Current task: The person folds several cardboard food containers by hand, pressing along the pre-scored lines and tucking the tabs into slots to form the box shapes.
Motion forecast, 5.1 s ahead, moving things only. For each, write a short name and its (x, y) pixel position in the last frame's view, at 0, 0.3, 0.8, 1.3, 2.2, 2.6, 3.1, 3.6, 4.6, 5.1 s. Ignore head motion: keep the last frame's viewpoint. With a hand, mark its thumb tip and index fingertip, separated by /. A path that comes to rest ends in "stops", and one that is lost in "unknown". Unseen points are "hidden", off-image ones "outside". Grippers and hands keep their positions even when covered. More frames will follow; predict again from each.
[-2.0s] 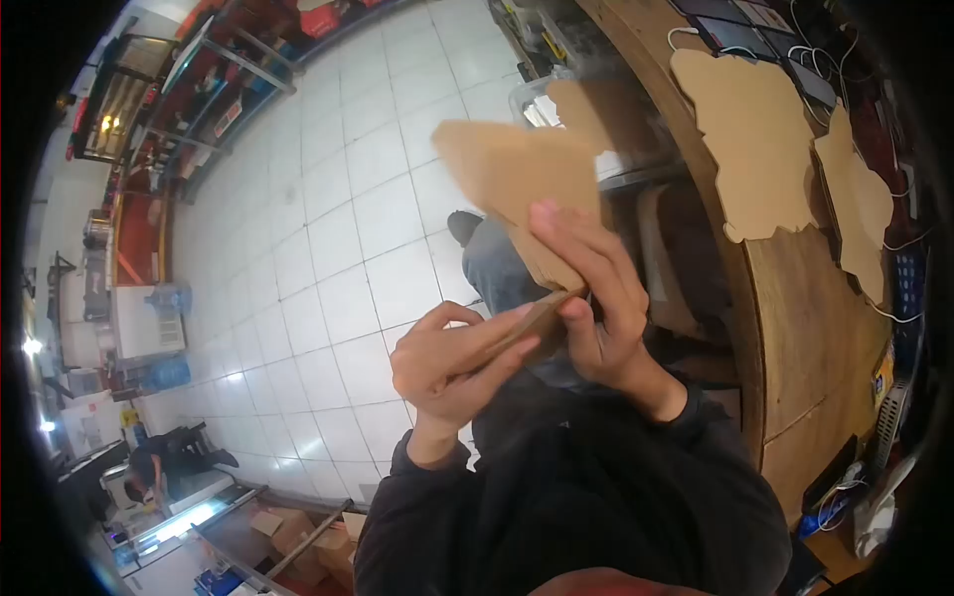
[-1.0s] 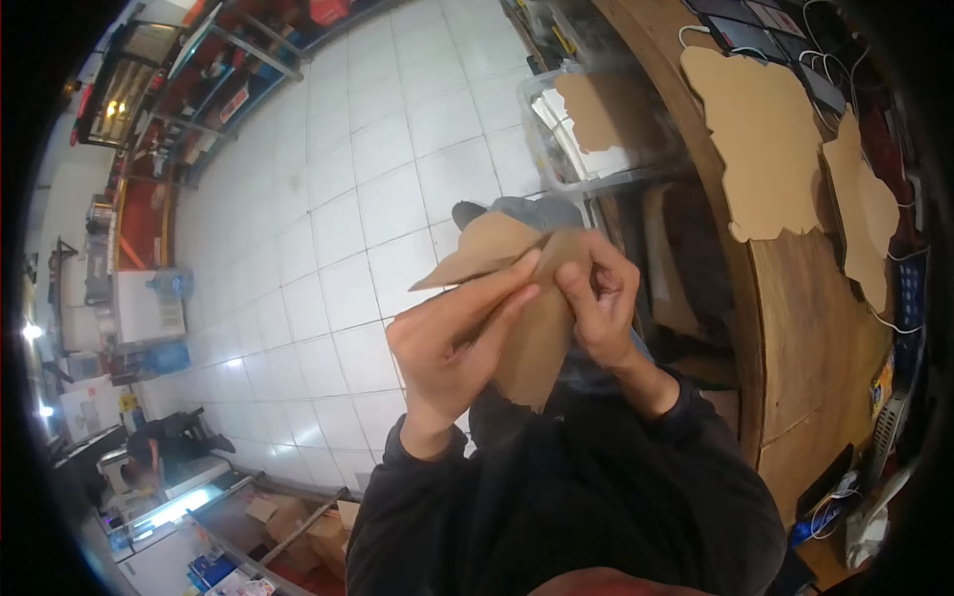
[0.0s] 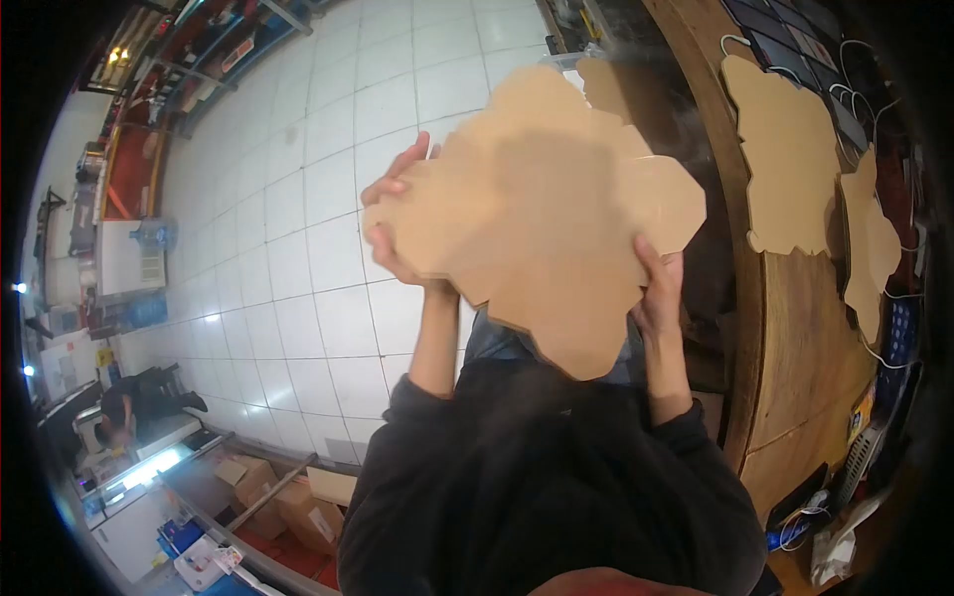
stack of brown cardboard box blanks: (540, 221) (489, 213) (577, 195) (571, 218) (405, 185) (418, 210) (554, 173) (625, 197) (606, 274) (594, 293)
left hand: (371, 222)/(403, 189) (352, 189)/(384, 163) (636, 142)/outside (641, 293)/(673, 173) (265, 178)/(304, 101) (477, 198)/(440, 131) (371, 180)/(325, 161) (537, 254)/(563, 200) (483, 326)/(531, 304) (553, 313)/(566, 263)
right hand: (640, 236)/(643, 209) (616, 237)/(620, 213) (604, 288)/(612, 240) (625, 299)/(624, 263) (708, 243)/(709, 221) (531, 288)/(541, 239) (649, 210)/(682, 185) (617, 223)/(659, 125) (583, 319)/(603, 201) (616, 286)/(618, 237)

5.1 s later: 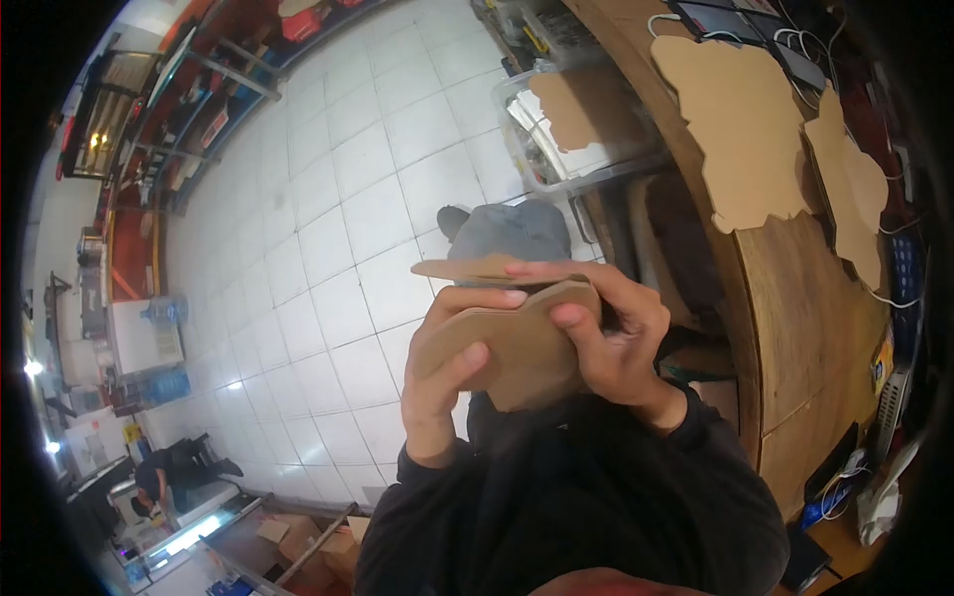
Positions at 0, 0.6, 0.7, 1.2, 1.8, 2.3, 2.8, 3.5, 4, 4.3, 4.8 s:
stack of brown cardboard box blanks: (519, 328) (569, 287) (576, 289) (570, 290) (573, 202) (744, 219) (852, 198) stops
stack of brown cardboard box blanks: (738, 131) (738, 131) (738, 131) (738, 131) (738, 131) (738, 131) (738, 131) (738, 131) (742, 121) (816, 122) (566, 226)
left hand: (481, 353)/(502, 301) (544, 339)/(484, 307) (554, 349)/(495, 310) (569, 329)/(529, 308) (628, 333)/(628, 331) (451, 428)/(519, 317) (444, 302)/(507, 268) (743, 148)/(714, 128) (771, 156)/(756, 124) (793, 172)/(769, 72) (445, 247)/(431, 213)
right hand: (541, 316)/(533, 270) (656, 297)/(660, 207) (663, 300)/(654, 233) (682, 270)/(661, 234) (735, 248)/(687, 200) (851, 285)/(858, 258) (896, 230)/(895, 217) (796, 255)/(799, 228) (792, 246)/(806, 215) (864, 254)/(880, 235) (680, 284)/(680, 252)

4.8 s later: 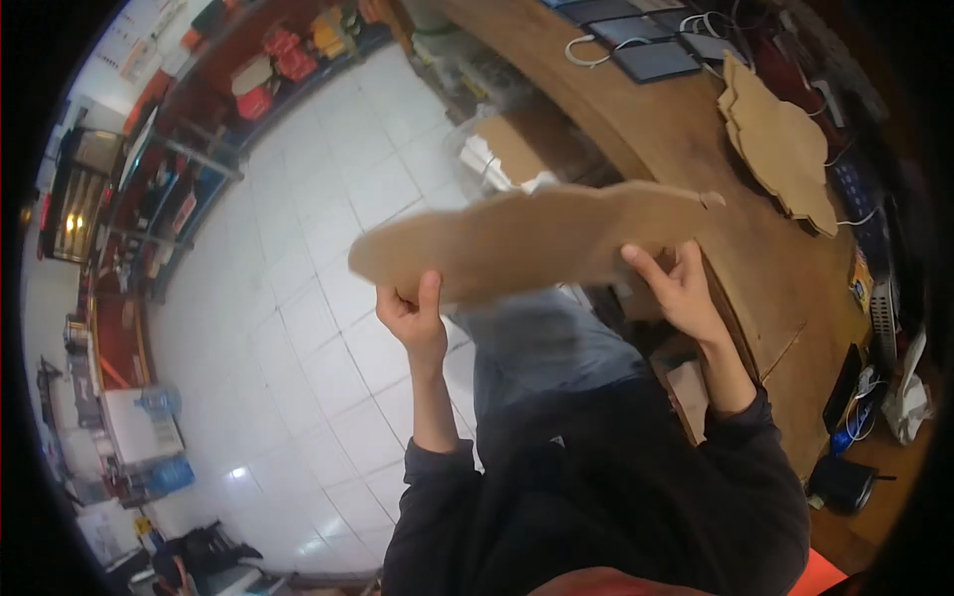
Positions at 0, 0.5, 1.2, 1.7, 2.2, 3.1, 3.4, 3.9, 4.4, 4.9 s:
stack of brown cardboard box blanks: (529, 238) (475, 278) (482, 298) (479, 274) (490, 290) (473, 282) (479, 292) (506, 309) (500, 307) (492, 269)
left hand: (433, 263)/(415, 240) (416, 324)/(420, 312) (460, 365)/(474, 343) (462, 318)/(458, 318) (460, 368)/(457, 337) (466, 327)/(440, 318) (486, 357)/(486, 334) (478, 363)/(494, 357) (479, 374)/(493, 355) (491, 327)/(477, 318)
right hand: (629, 247)/(624, 226) (529, 248)/(535, 192) (530, 335)/(506, 319) (507, 298)/(522, 280) (555, 320)/(535, 308) (540, 324)/(530, 312) (523, 364)/(506, 344) (565, 327)/(540, 319) (559, 336)/(535, 325) (535, 295)/(538, 279)

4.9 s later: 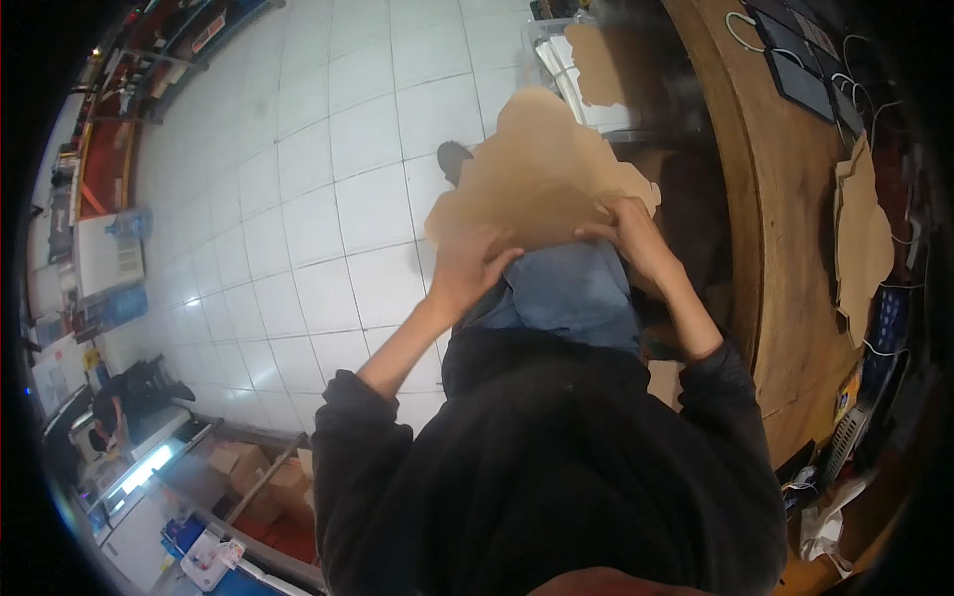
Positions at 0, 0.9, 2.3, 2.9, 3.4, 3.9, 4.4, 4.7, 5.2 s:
stack of brown cardboard box blanks: (537, 182) (541, 196) (524, 198) (512, 177) (526, 202) (519, 175) (522, 195) (514, 201) (510, 201)
left hand: (518, 252)/(507, 235) (486, 242)/(463, 217) (483, 273)/(506, 251) (480, 225)/(473, 219) (467, 272)/(484, 240) (464, 215)/(441, 179) (486, 257)/(508, 240) (478, 254)/(493, 245) (468, 266)/(497, 244)
right hand: (580, 237)/(589, 221) (586, 255)/(614, 257) (592, 257)/(571, 225) (543, 220)/(563, 209) (600, 274)/(588, 251) (571, 246)/(584, 240) (566, 266)/(546, 239) (584, 266)/(556, 233) (576, 265)/(553, 237)

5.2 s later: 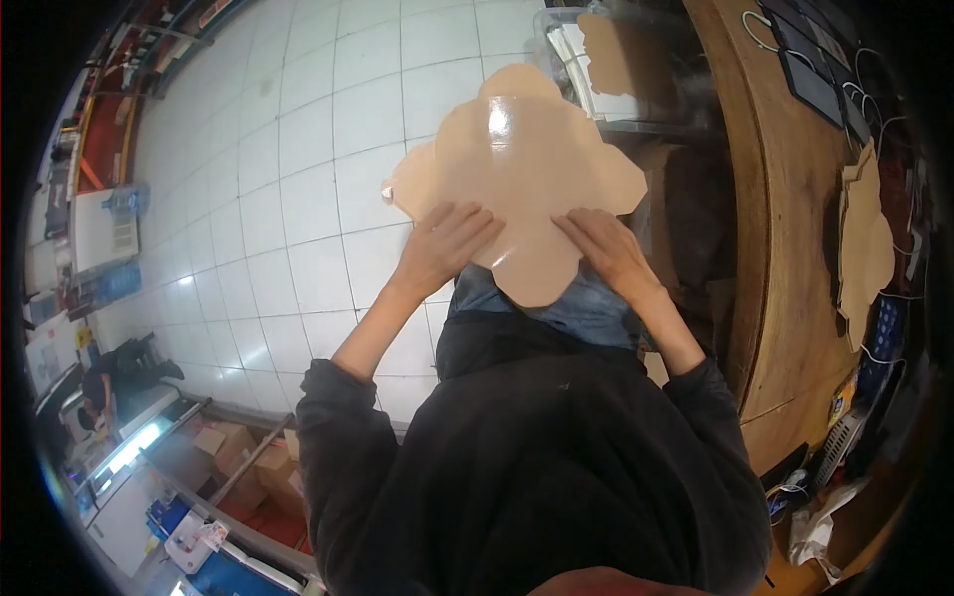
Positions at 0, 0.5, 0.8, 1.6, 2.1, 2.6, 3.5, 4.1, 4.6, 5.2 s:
stack of brown cardboard box blanks: (519, 176) (521, 149) (530, 169) (531, 170) (598, 305) (618, 201) (577, 197) (607, 268) (600, 203) (454, 160)
left hand: (471, 241)/(503, 219) (491, 195)/(468, 198) (452, 229)/(490, 209) (504, 178)/(500, 163) (642, 209)/(551, 198) (661, 297)/(732, 149) (671, 280)/(691, 157) (671, 306)/(687, 235) (488, 80)/(533, 68) (380, 104)/(376, 85)
right hand: (582, 245)/(561, 215) (567, 197)/(581, 203) (591, 252)/(573, 219) (590, 231)/(596, 204) (753, 293)/(812, 154) (643, 293)/(647, 245) (628, 337)/(627, 266) (636, 316)/(646, 276) (724, 290)/(790, 259) (560, 263)/(575, 232)

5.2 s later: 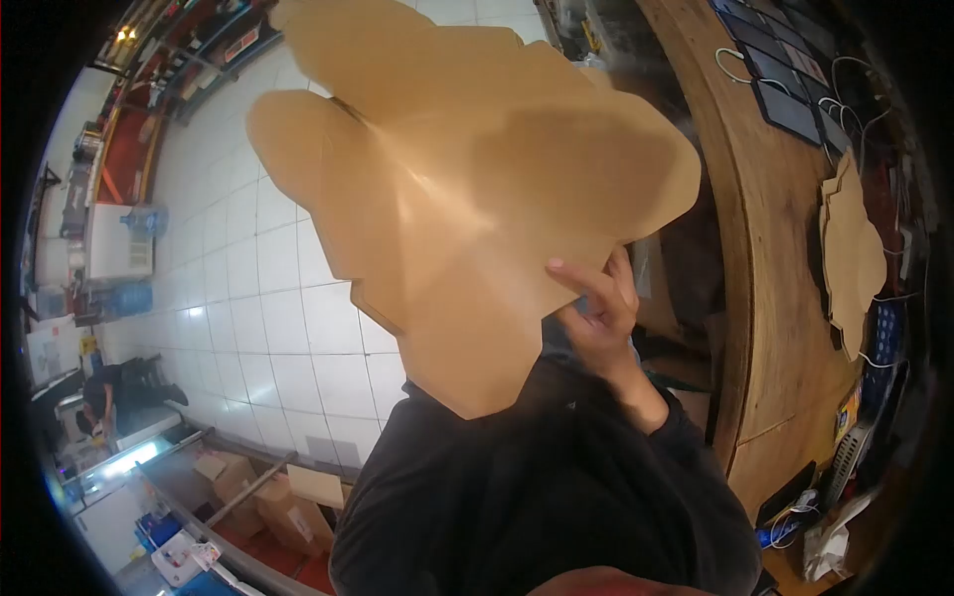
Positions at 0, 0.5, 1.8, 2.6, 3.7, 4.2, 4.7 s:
stack of brown cardboard box blanks: (462, 201) (594, 193) (579, 216) (587, 187) (529, 258) (530, 252) (542, 243)
left hand: (401, 152)/(397, 135) (267, 266)/(314, 182) (579, 287)/(566, 207) (590, 348)/(575, 243) (394, 355)/(487, 259) (499, 264)/(476, 219) (513, 228)/(489, 209)
right hand: (550, 285)/(559, 254) (638, 249)/(654, 213) (560, 222)/(580, 163) (597, 159)/(600, 145) (544, 292)/(547, 202) (574, 224)/(581, 201) (603, 200)/(592, 195)

